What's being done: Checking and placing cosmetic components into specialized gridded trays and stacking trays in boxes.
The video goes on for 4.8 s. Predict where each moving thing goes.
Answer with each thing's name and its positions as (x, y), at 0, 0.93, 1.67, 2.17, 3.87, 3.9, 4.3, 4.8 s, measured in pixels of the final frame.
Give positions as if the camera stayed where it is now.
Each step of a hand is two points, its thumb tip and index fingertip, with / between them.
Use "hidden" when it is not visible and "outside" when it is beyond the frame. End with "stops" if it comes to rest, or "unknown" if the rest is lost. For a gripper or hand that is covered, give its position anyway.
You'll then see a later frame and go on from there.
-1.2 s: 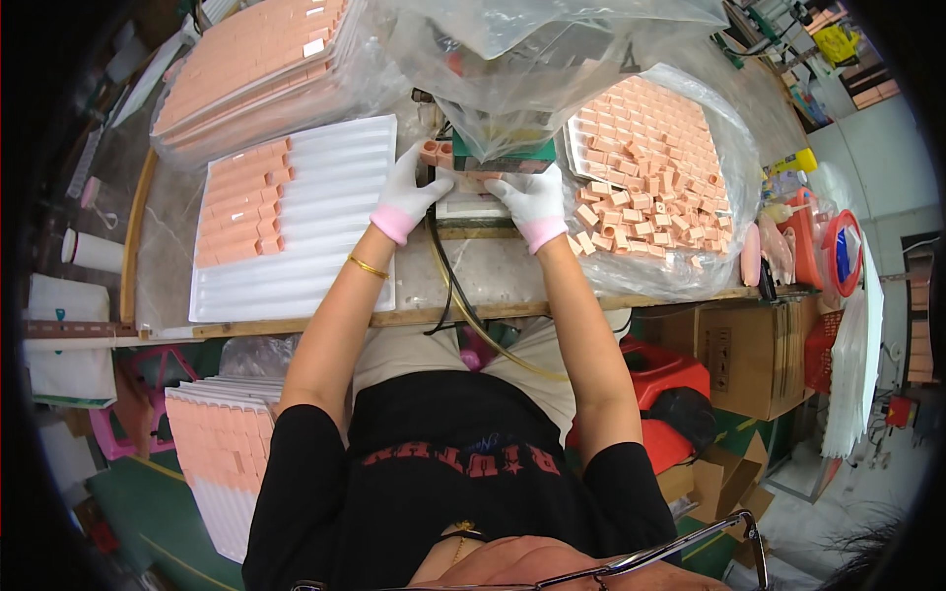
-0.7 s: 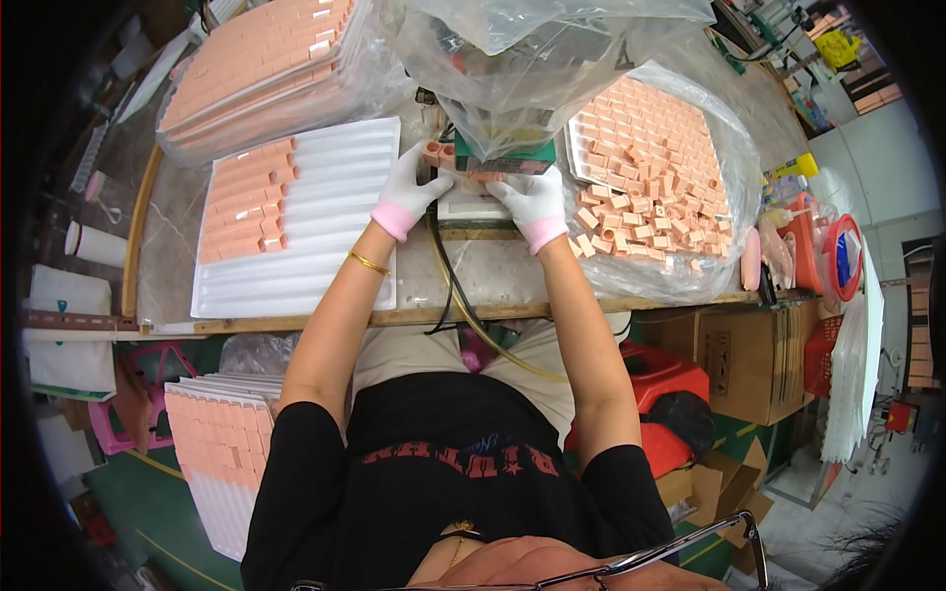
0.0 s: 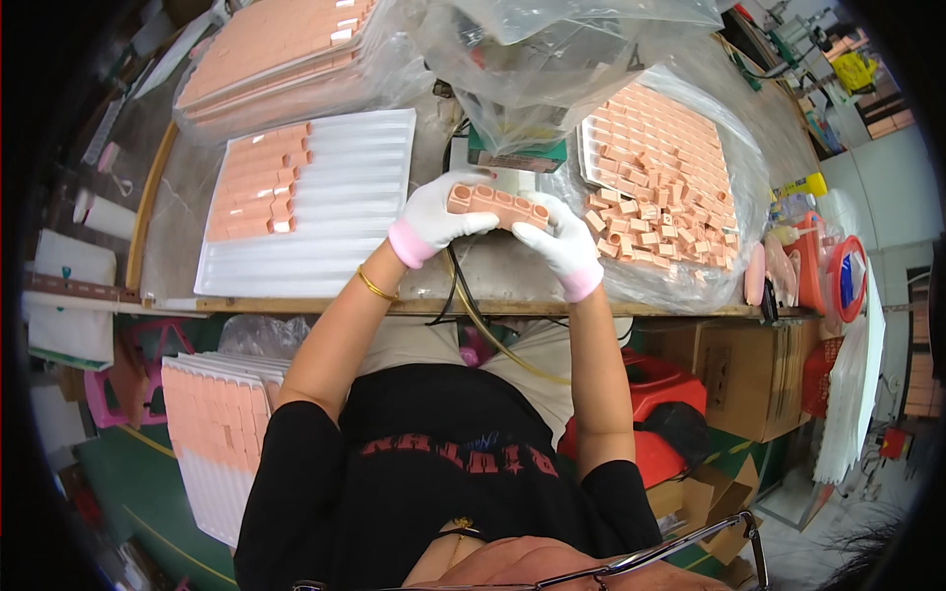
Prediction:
first bunch of peach cosmetic tubes: (475, 199) (183, 458) (182, 491) (182, 491) hidden hidden hidden hidden
second bunch of peach cosmetic tubes: (525, 213) (398, 267) (273, 395) (216, 472) hidden hidden hidden hidden
row of peach cosmetic tubes: (250, 229) (250, 229) (250, 229) (250, 229) (283, 230) (291, 230) (326, 231) (332, 225)
peach cosmetic cap: hidden hidden hidden hidden (616, 227) (616, 227) (585, 218) (469, 222)
left hand: (487, 213)/(480, 179) (190, 460)/(183, 456) (244, 381)/(275, 370) (209, 463)/(209, 465) (231, 232)/(227, 233) (237, 232)/(233, 231) (275, 234)/(266, 233) (425, 215)/(429, 213)
right hand: (513, 229)/(515, 206) (399, 284)/(385, 265) (279, 413)/(254, 391) (263, 416)/(231, 375) (617, 243)/(624, 228) (610, 238)/(618, 225) (586, 225)/(594, 216) (477, 236)/(479, 213)

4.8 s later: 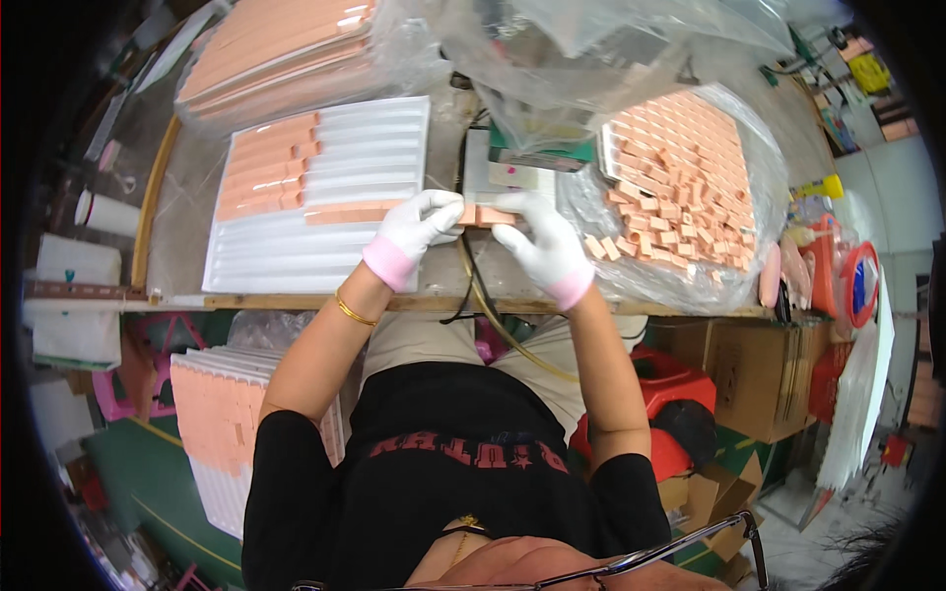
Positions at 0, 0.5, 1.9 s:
peach cosmetic cap: (497, 216) (538, 187) hidden
single peach cosmetic tube: (463, 214) (533, 192) (504, 222)
left hand: (451, 205)/(454, 203) (471, 211)/(470, 187) (491, 207)/(503, 202)
right hand: (505, 230)/(508, 207) (527, 202)/(538, 190) (512, 237)/(519, 204)

